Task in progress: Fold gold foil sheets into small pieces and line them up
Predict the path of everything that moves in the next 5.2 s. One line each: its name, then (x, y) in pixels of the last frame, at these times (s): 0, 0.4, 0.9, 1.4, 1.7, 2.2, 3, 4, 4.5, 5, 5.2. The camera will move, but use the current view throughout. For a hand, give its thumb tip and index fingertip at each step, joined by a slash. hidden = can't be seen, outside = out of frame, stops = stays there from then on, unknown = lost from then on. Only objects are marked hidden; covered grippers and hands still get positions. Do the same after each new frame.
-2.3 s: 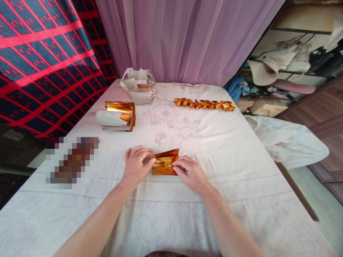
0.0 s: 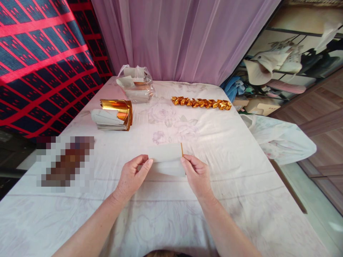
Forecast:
left hand: (150, 160)/(148, 166) (152, 161)/(150, 167) (161, 169)/(165, 164) (164, 176)/(165, 165) (164, 177)/(166, 165) (164, 179)/(167, 166) (159, 166)/(160, 168) (158, 165)/(161, 159) (170, 179)/(170, 166) stops
right hand: (182, 158)/(177, 161) (179, 160)/(177, 165) (180, 160)/(179, 163) (184, 165)/(178, 161) (186, 172)/(175, 166) (183, 169)/(174, 166) (178, 165)/(177, 168) (178, 161)/(181, 169) (178, 161)/(181, 168) (179, 162)/(181, 166) (179, 162)/(181, 164)

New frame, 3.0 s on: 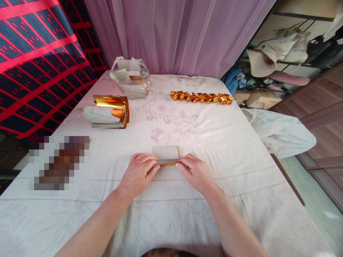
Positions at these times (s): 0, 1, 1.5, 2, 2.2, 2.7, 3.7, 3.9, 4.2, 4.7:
left hand: (158, 165)/(159, 166) (157, 164)/(160, 158) (170, 178)/(170, 164) (169, 177)/(169, 165) (169, 177)/(169, 165) (169, 178)/(169, 165) (167, 177)/(169, 165) stops
right hand: (178, 163)/(176, 166) (178, 159)/(181, 167) (178, 159)/(181, 166) (179, 159)/(181, 163) (179, 159)/(181, 162) (180, 159)/(178, 158) (180, 159)/(179, 156) (180, 159)/(178, 156) (180, 156)/(180, 150) (180, 157)/(180, 151)

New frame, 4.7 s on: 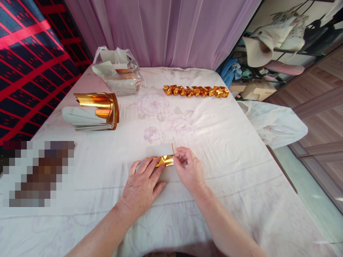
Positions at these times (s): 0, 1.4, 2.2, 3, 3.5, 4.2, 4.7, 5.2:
left hand: (162, 179)/(164, 165) (164, 179)/(166, 168) (163, 179)/(166, 166) (161, 178)/(164, 166) (157, 178)/(159, 169) (154, 178)/(158, 169) (152, 177)/(157, 169) (151, 176)/(156, 167)
right hand: (176, 157)/(175, 151) (176, 163)/(174, 164) (172, 162)/(167, 162) (169, 163)/(166, 165) (175, 164)/(167, 164) (167, 164)/(166, 164) stops

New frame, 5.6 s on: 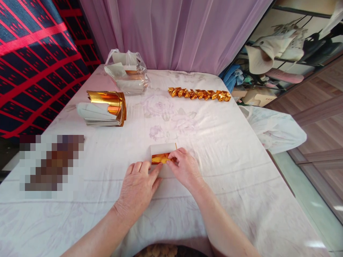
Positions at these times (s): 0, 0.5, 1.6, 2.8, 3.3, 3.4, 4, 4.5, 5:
left hand: (156, 178)/(160, 165) (154, 176)/(157, 165) (147, 177)/(150, 168) (145, 169)/(152, 167) (143, 165)/(152, 162) (142, 166)/(151, 163) (147, 166)/(151, 162) (153, 169)/(158, 162) (153, 168)/(159, 162)
right hand: (170, 161)/(168, 160) (170, 161)/(169, 161) (165, 160)/(169, 162) (160, 160)/(159, 162) (156, 162)/(158, 163) (156, 162)/(158, 162) (166, 161)/(162, 162) (166, 161)/(163, 162) (179, 160)/(176, 162)

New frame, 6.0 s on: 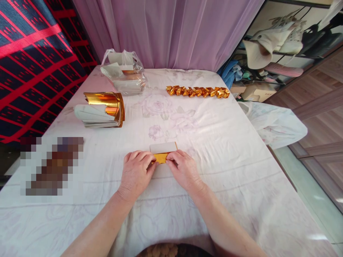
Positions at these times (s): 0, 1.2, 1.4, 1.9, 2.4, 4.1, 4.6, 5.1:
right hand: (169, 160)/(167, 162) (180, 157)/(177, 158) (180, 157)/(177, 158) (181, 157)/(177, 158) (179, 158)/(176, 158) (165, 159)/(160, 159) stops

